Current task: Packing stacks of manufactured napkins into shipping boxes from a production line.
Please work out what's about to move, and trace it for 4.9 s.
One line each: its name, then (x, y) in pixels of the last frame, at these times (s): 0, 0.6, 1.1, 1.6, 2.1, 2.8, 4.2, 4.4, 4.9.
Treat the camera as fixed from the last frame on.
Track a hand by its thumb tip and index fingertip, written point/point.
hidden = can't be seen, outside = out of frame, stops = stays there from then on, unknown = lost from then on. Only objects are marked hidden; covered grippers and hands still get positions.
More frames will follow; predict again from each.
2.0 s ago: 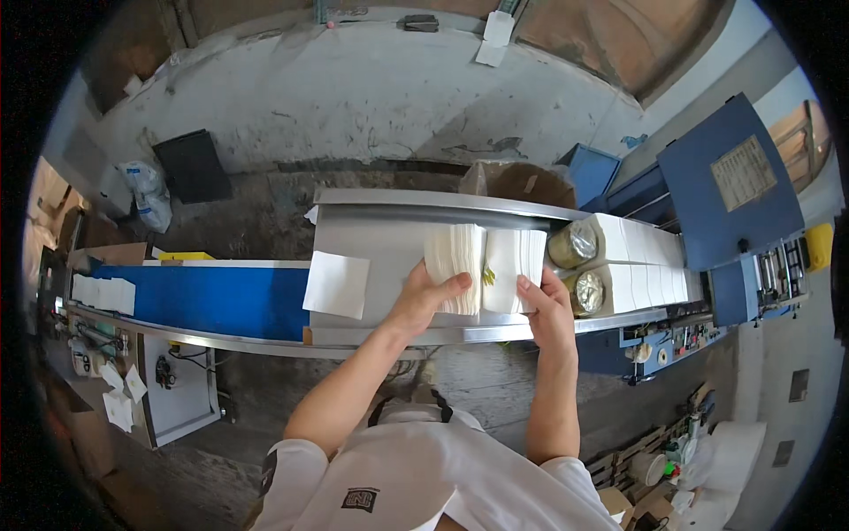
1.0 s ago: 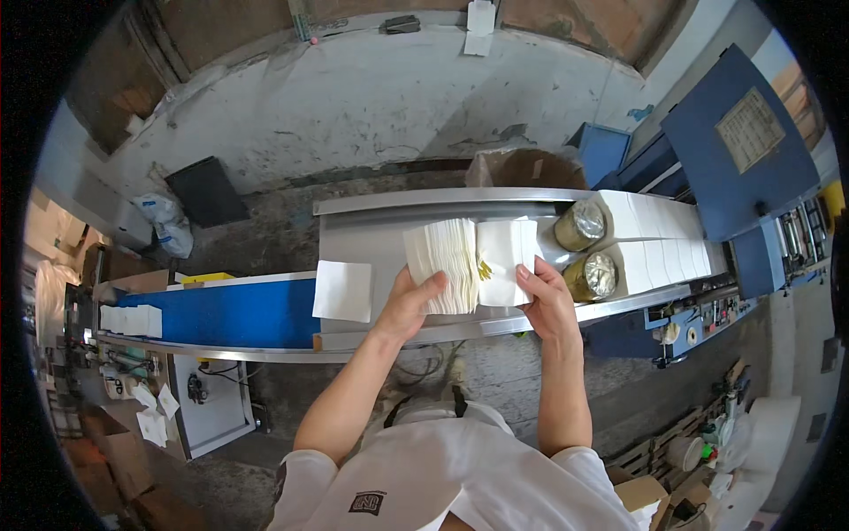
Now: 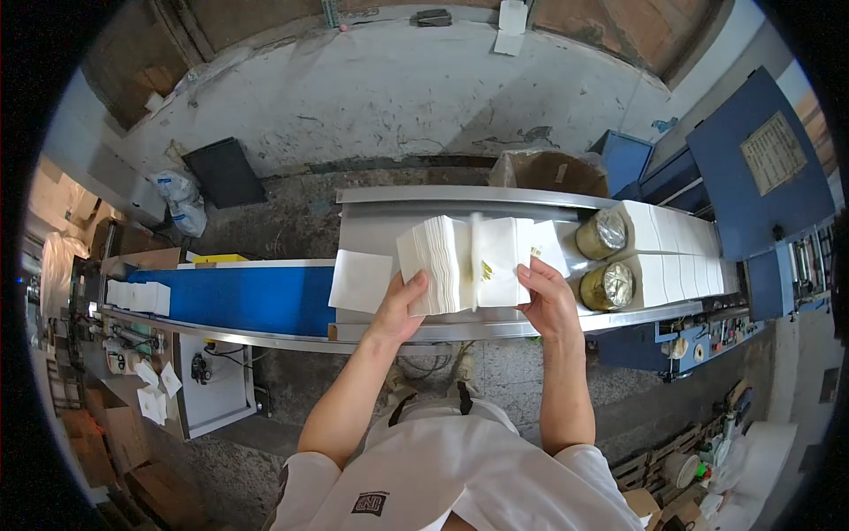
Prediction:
thick stack of white napkins with gold logo: (467, 264) (469, 266) (469, 270) (472, 267) (470, 264) (458, 289) (453, 277) (455, 273) (458, 266)
left hand: (425, 273)/(440, 254) (419, 275)/(442, 256) (415, 278)/(440, 263) (415, 275)/(440, 264) (413, 275)/(441, 263) (451, 290)/(437, 275) (428, 260)/(429, 266) (432, 258)/(433, 262) (438, 247)/(438, 249)
right hand: (524, 266)/(515, 259) (530, 272)/(516, 260) (530, 272)/(518, 261) (537, 269)/(521, 256) (539, 266)/(522, 257) (493, 267)/(474, 278) (516, 274)/(484, 266) (519, 276)/(484, 261) (524, 272)/(485, 257)

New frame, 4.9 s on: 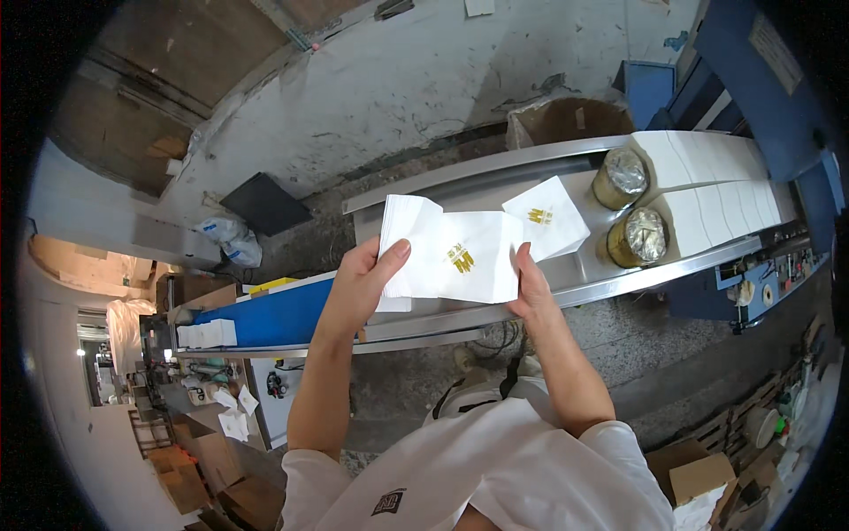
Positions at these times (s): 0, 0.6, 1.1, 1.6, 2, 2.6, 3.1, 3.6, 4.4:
thick stack of white napkins with gold logo: (450, 254) (454, 256) (461, 261) stops
left hand: (408, 243)/(419, 242) (411, 245)/(422, 247) (423, 255)/(432, 252) (454, 261)/(455, 257) (473, 269)/(461, 254) (453, 277)/(454, 260) (423, 278)/(426, 256) (403, 285)/(405, 257) (413, 283)/(416, 256)
right hand: (529, 243)/(491, 234) (536, 244)/(496, 235) (492, 248)/(485, 236) (492, 248)/(484, 251) (482, 259)/(477, 258) (494, 257)/(490, 254) (514, 257)/(509, 245) (530, 252)/(520, 240) (522, 253)/(516, 242)

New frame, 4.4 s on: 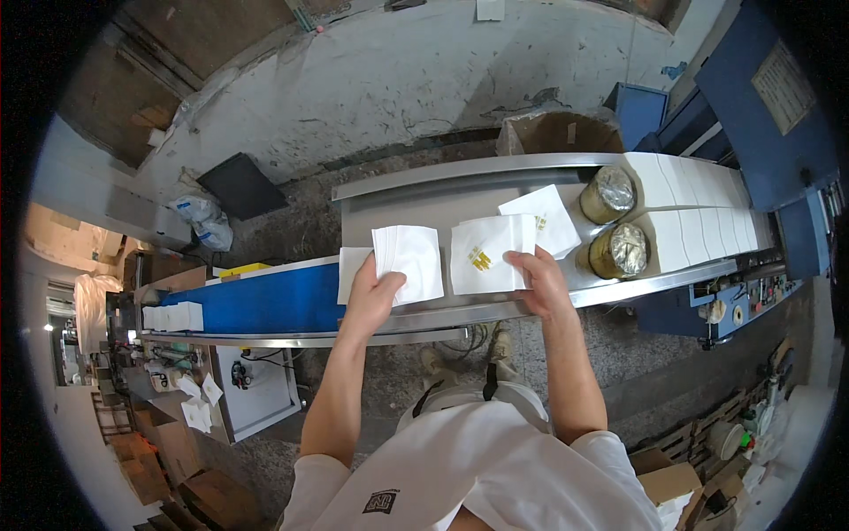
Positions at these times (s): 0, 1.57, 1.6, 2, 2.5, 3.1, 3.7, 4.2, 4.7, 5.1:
thick stack of white napkins with gold logo: (455, 259) (455, 256) (457, 256) (465, 265) (453, 271) (439, 244) (448, 276) (457, 274) (461, 275) (466, 271)
left hand: (404, 276)/(408, 250) (430, 259)/(439, 260) (436, 260)/(442, 257) (428, 275)/(408, 245) (437, 271)/(437, 255) (419, 260)/(424, 243) (428, 269)/(437, 265) (419, 268)/(446, 265) (466, 294)/(452, 269) (463, 284)/(460, 267)
right hand: (515, 255)/(508, 245) (467, 253)/(469, 257) (471, 248)/(469, 254) (518, 239)/(484, 237) (504, 236)/(473, 236) (502, 264)/(486, 234) (477, 275)/(481, 233) (491, 276)/(489, 241) (475, 285)/(491, 248) (478, 281)/(494, 243)

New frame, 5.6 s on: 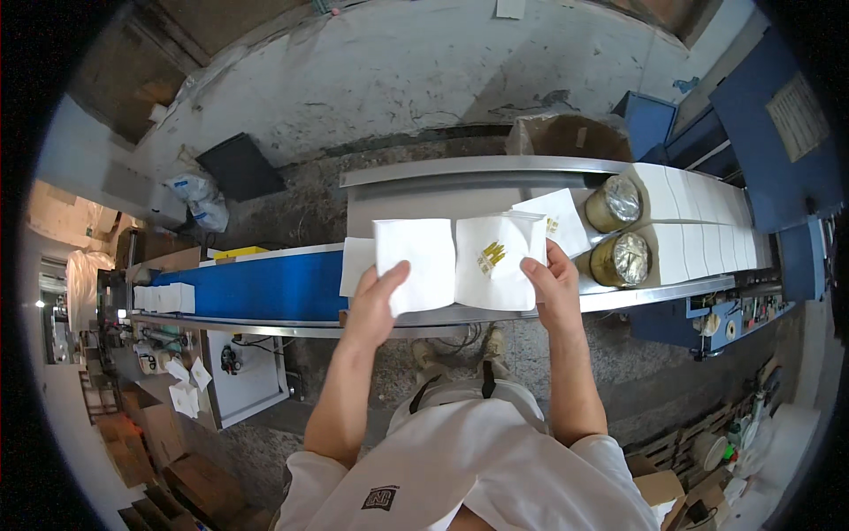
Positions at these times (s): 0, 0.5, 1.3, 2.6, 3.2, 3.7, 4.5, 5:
thick stack of white napkins with gold logo: (462, 263) (499, 258) (473, 263) (466, 258) (461, 257) (475, 257) (486, 263) (471, 268)
thin bunch of white napkins: hidden hidden hidden hidden hidden (430, 262) (394, 255) (399, 265)
left hand: (406, 264)/(416, 255) (397, 271)/(383, 228) (449, 271)/(461, 265) (445, 280)/(458, 265) (462, 268)/(451, 263) (461, 266)/(465, 268) (373, 253)/(380, 250) (380, 267)/(389, 264)
right hand: (527, 262)/(529, 239) (518, 259)/(527, 236) (516, 263)/(520, 237) (522, 260)/(519, 238) (480, 259)/(478, 258) (481, 256)/(485, 245) (501, 268)/(528, 231) (504, 270)/(489, 252)

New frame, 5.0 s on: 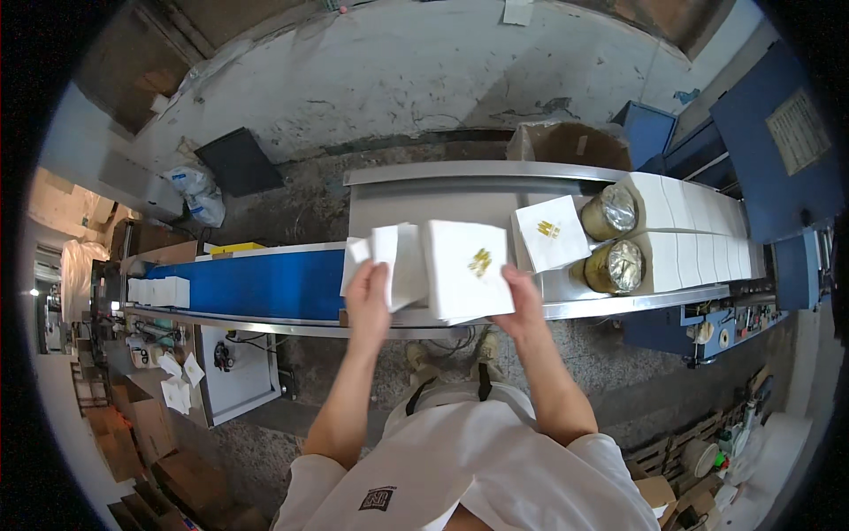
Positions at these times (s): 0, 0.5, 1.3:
thick stack of white napkins with gold logo: (470, 271) (472, 273) (511, 270)
thin bunch of white napkins: (399, 265) (409, 260) (381, 267)
left hand: (381, 266)/(390, 264) (388, 256)/(396, 254) (365, 267)/(336, 251)
right hand: (503, 273)/(488, 255) (496, 278)/(482, 265) (537, 277)/(522, 260)

